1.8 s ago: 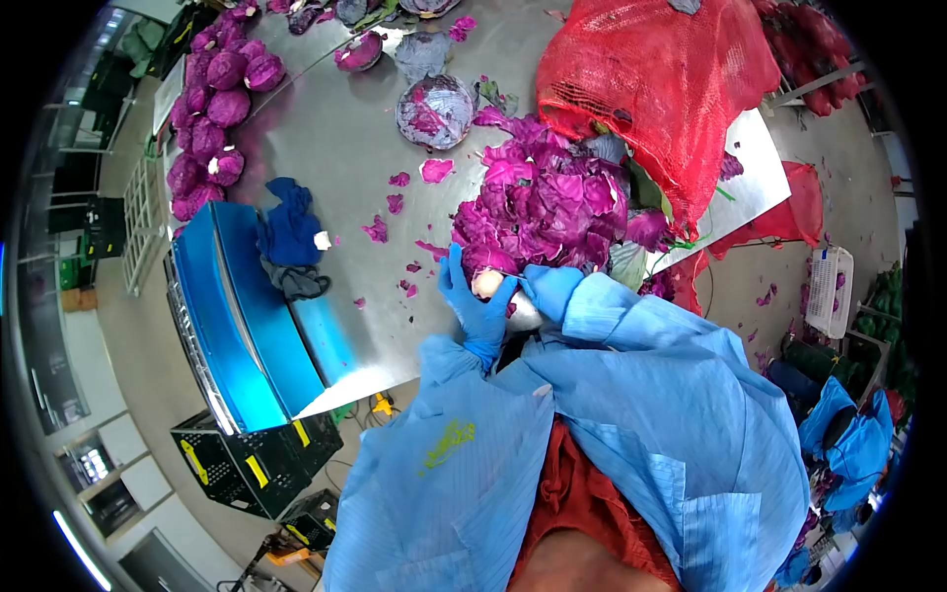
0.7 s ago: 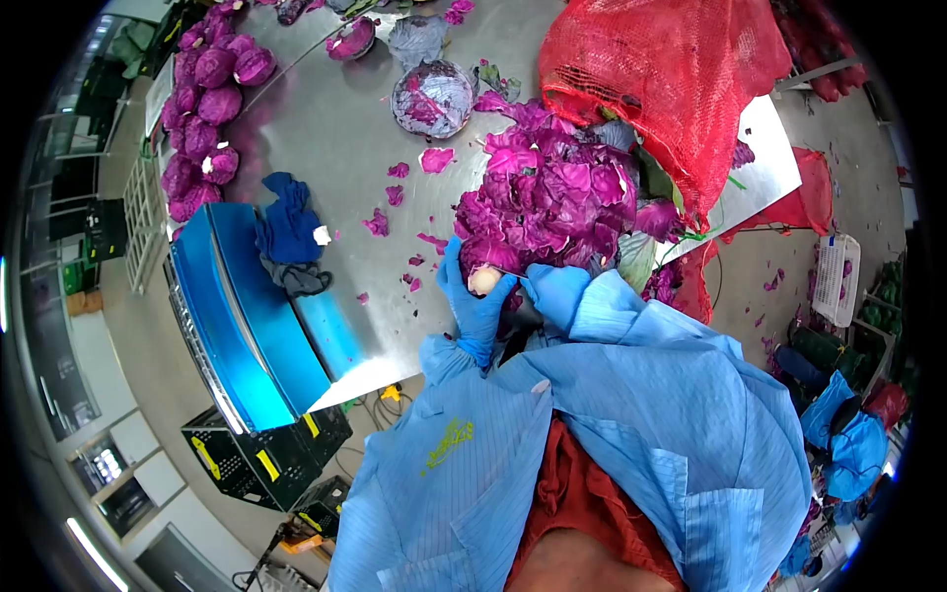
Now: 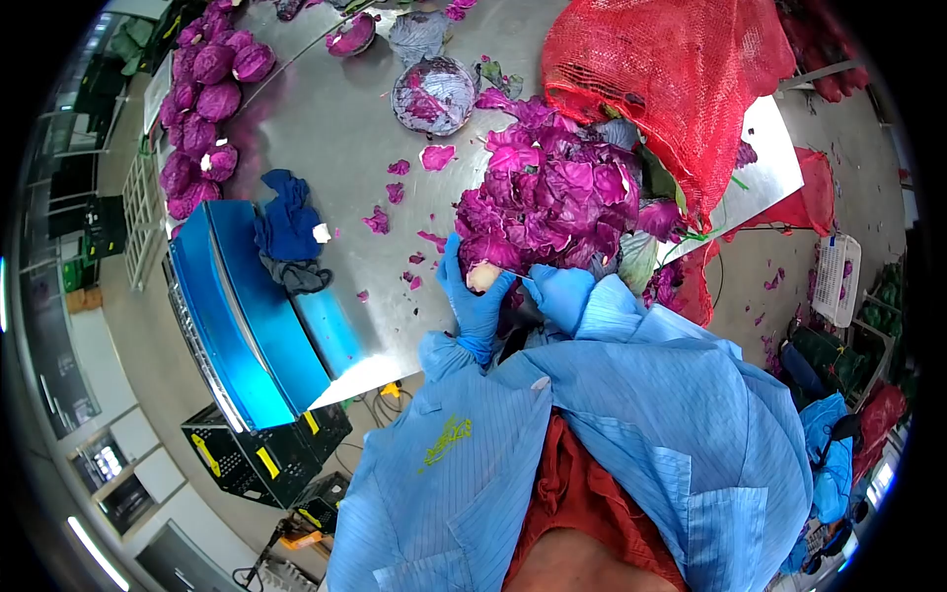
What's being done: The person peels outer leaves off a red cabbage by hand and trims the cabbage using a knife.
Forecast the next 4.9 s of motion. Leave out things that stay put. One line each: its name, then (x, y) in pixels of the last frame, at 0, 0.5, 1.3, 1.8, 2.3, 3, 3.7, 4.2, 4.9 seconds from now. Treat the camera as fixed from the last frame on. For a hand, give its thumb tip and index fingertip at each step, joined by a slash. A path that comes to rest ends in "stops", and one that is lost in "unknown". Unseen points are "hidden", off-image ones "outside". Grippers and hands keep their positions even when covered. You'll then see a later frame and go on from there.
red cabbage head: (488, 272) (486, 271) (485, 262) (475, 270) (480, 272) (486, 275) (476, 279) (453, 278) (452, 261)
curved knife: (515, 274) (511, 271) (506, 254) (514, 223) (521, 192) (485, 243) (524, 225) (530, 214) (524, 240)
left hand: (512, 275)/(454, 238) (507, 273)/(451, 238) (500, 256)/(445, 236) (499, 287)/(443, 254) (491, 293)/(437, 254) (507, 293)/(455, 250) (477, 293)/(438, 255) (419, 284)/(443, 258) (403, 277)/(436, 244)
right hand: (527, 291)/(539, 283) (521, 288)/(529, 279) (514, 262)/(519, 259) (481, 265)/(486, 229) (508, 208)/(515, 195) (496, 263)/(505, 249) (506, 232)/(501, 248) (508, 221)/(495, 218) (495, 251)/(474, 230)

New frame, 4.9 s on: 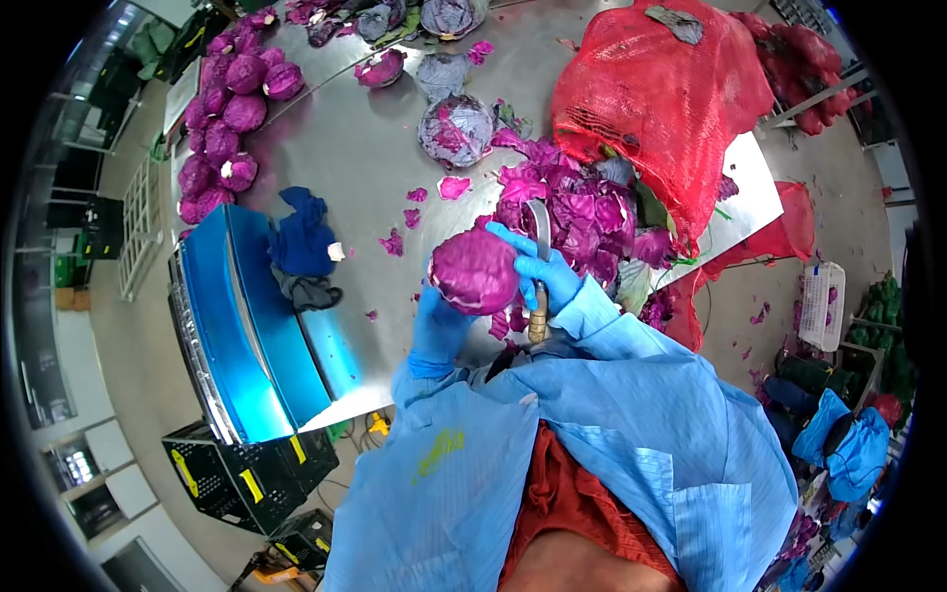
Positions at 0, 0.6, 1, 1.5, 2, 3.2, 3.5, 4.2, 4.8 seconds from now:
red cabbage head: (473, 272) (500, 292) (513, 297) (504, 293) (516, 274) (539, 319) (540, 324) (539, 334) (519, 334)
curved knife: (542, 252) (557, 259) (559, 264) (525, 288) (573, 274) (544, 324) (543, 329) (547, 333) (581, 244)
cabbage stem piece: hidden hidden hidden hidden hidden hidden hidden (533, 317) (540, 222)
left hand: (430, 282)/(457, 259) (459, 301)/(486, 263) (490, 310)/(482, 261) (521, 305)/(471, 270) (529, 302)/(485, 247) (557, 341)/(519, 286) (560, 344)/(520, 290) (552, 353)/(516, 301) (536, 361)/(492, 304)
right hand: (518, 259)/(496, 244) (533, 264)/(524, 256) (539, 268)/(520, 263) (536, 303)/(537, 297) (572, 296)/(553, 294) (567, 322)/(567, 313) (567, 321)/(567, 314) (566, 325)/(561, 312) (595, 265)/(589, 258)

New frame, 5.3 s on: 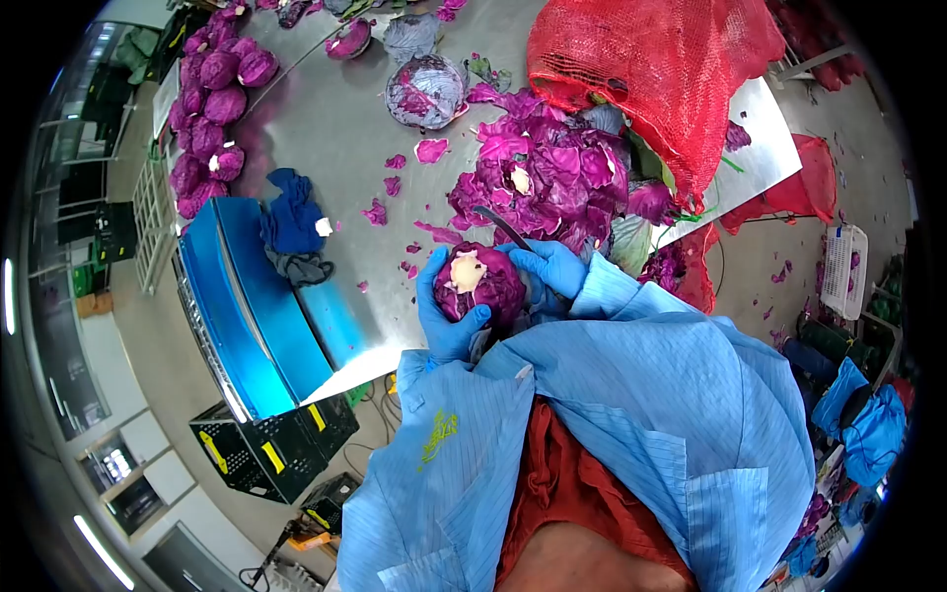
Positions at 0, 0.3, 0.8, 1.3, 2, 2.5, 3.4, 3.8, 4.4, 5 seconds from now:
red cabbage head: (479, 287) (486, 278) (499, 269) (498, 273) (501, 270) (500, 271) (496, 280) (474, 279) (471, 260) (471, 260)
curved knife: (512, 234) (519, 227) (530, 223) (531, 224) (546, 214) (549, 212) (535, 216) (497, 219) (506, 262) (504, 267)
left hand: (491, 311)/(441, 253) (503, 302)/(448, 246) (520, 290)/(464, 238) (511, 293)/(464, 237) (460, 268)/(487, 245) (454, 268)/(492, 247) (444, 268)/(488, 254) (451, 277)/(442, 245) (484, 264)/(436, 234) (488, 265)/(433, 236)
right hand: (510, 255)/(497, 250) (514, 237)/(492, 240) (527, 234)/(500, 244) (526, 231)/(503, 241) (528, 230)/(539, 257) (531, 229)/(536, 248) (519, 241)/(522, 249) (489, 239)/(482, 242) (519, 276)/(514, 265) (512, 279)/(512, 275)

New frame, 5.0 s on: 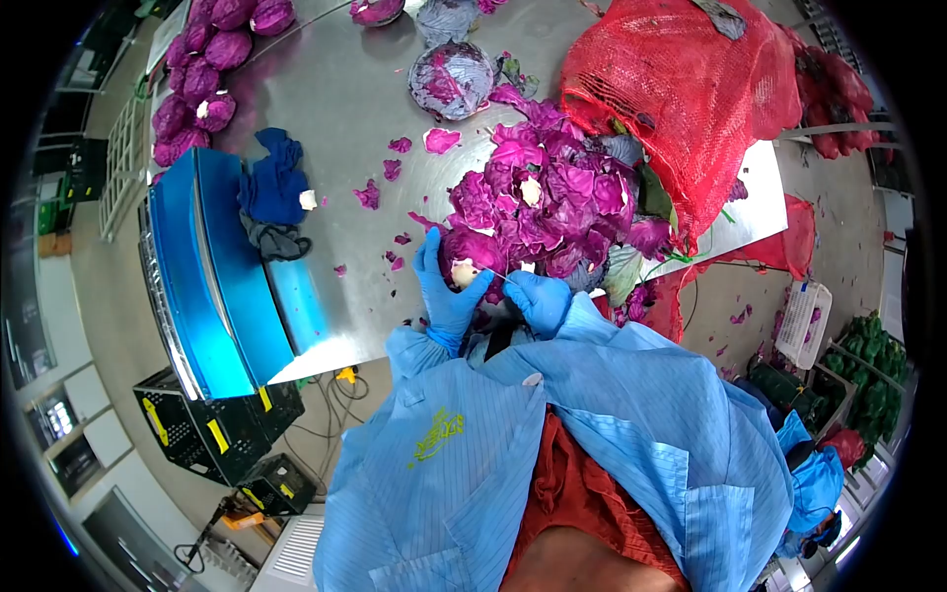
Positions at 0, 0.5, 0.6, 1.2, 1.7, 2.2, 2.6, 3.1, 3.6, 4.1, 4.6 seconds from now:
red cabbage head: (472, 265) (467, 268) (465, 270) (460, 261) (458, 246) (467, 257) (481, 262) (483, 261) (482, 260) (487, 258) (491, 256)
curved knife: (502, 277) (526, 242) (534, 242) (544, 239) (545, 234) (506, 258) (504, 270) (504, 266) (504, 264) (510, 265) (513, 262)
left hand: (488, 273)/(437, 233) (429, 265)/(445, 238) (438, 269)/(458, 240) (500, 295)/(480, 243) (494, 270)/(469, 225) (471, 259)/(428, 222) (492, 269)/(446, 224) (498, 269)/(450, 224) (495, 263)/(450, 220) (500, 263)/(458, 217) (505, 262)/(456, 218)
right hand: (509, 290)/(507, 285) (522, 254)/(512, 258) (529, 251)/(514, 258) (543, 254)/(524, 266) (541, 252)/(524, 259) (514, 276)/(509, 268) (512, 286)/(515, 281) (511, 285)/(512, 285) (514, 284)/(516, 279) (531, 295)/(531, 280) (533, 299)/(533, 274)

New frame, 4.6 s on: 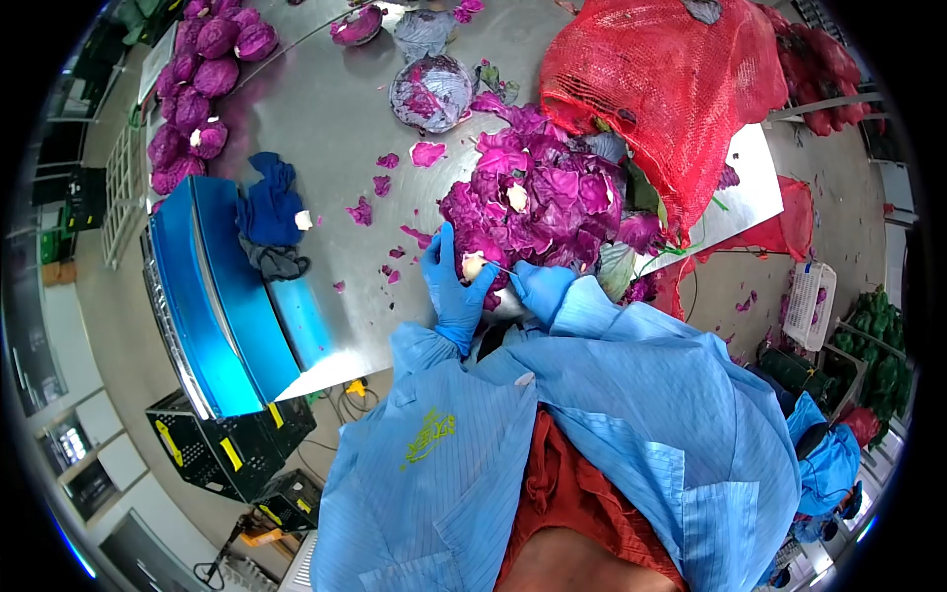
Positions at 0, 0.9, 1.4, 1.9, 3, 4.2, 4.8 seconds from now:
red cabbage head: (481, 263) (481, 253) (474, 253) (470, 267) (462, 279) (482, 294) (510, 305)
curved knife: (503, 268) (505, 252) (500, 226) (482, 212) (478, 235) (497, 263) (565, 258)
left hand: (495, 269)/(444, 229) (493, 254)/(443, 223) (487, 249)/(439, 222) (477, 275)/(436, 236) (470, 295)/(429, 255) (483, 297)/(455, 257) (509, 316)/(489, 258)
right hand: (526, 303)/(524, 278) (520, 278)/(527, 269) (509, 245)/(514, 242) (474, 231)/(479, 222) (480, 253)/(477, 249) (498, 288)/(492, 270) (532, 277)/(539, 284)

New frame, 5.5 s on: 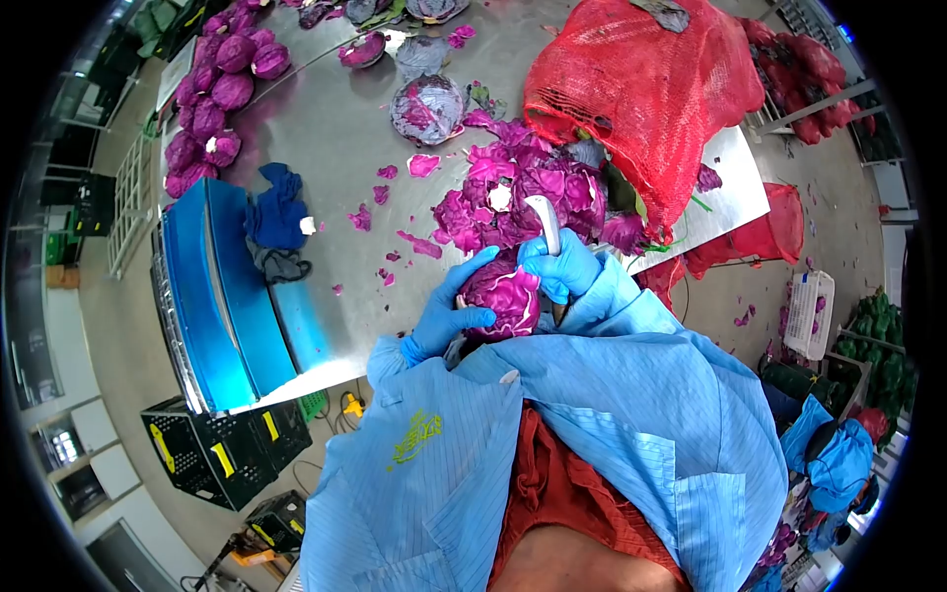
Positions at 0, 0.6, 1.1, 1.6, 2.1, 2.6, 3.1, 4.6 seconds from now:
red cabbage head: (499, 297) (512, 306) (511, 306) (481, 284) (480, 290) (485, 289) (497, 294) (434, 269)
curved knife: (552, 237) (535, 212) (553, 177) (520, 252) (501, 269) (518, 259) (526, 255) (589, 190)
torn purple cabbage leaf: hidden (525, 265) (526, 212) hidden hidden hidden hidden hidden
left hand: (494, 320)/(489, 254) (508, 332)/(509, 262) (509, 331)/(514, 261) (487, 299)/(454, 245) (492, 307)/(453, 255) (492, 306)/(459, 251) (491, 299)/(482, 250) (393, 272)/(425, 245)
right hand: (522, 263)/(527, 272) (512, 241)/(521, 259) (528, 194)/(526, 212) (504, 280)/(512, 261) (510, 286)/(502, 267) (522, 284)/(522, 290) (544, 271)/(548, 277) (576, 211)/(596, 164)

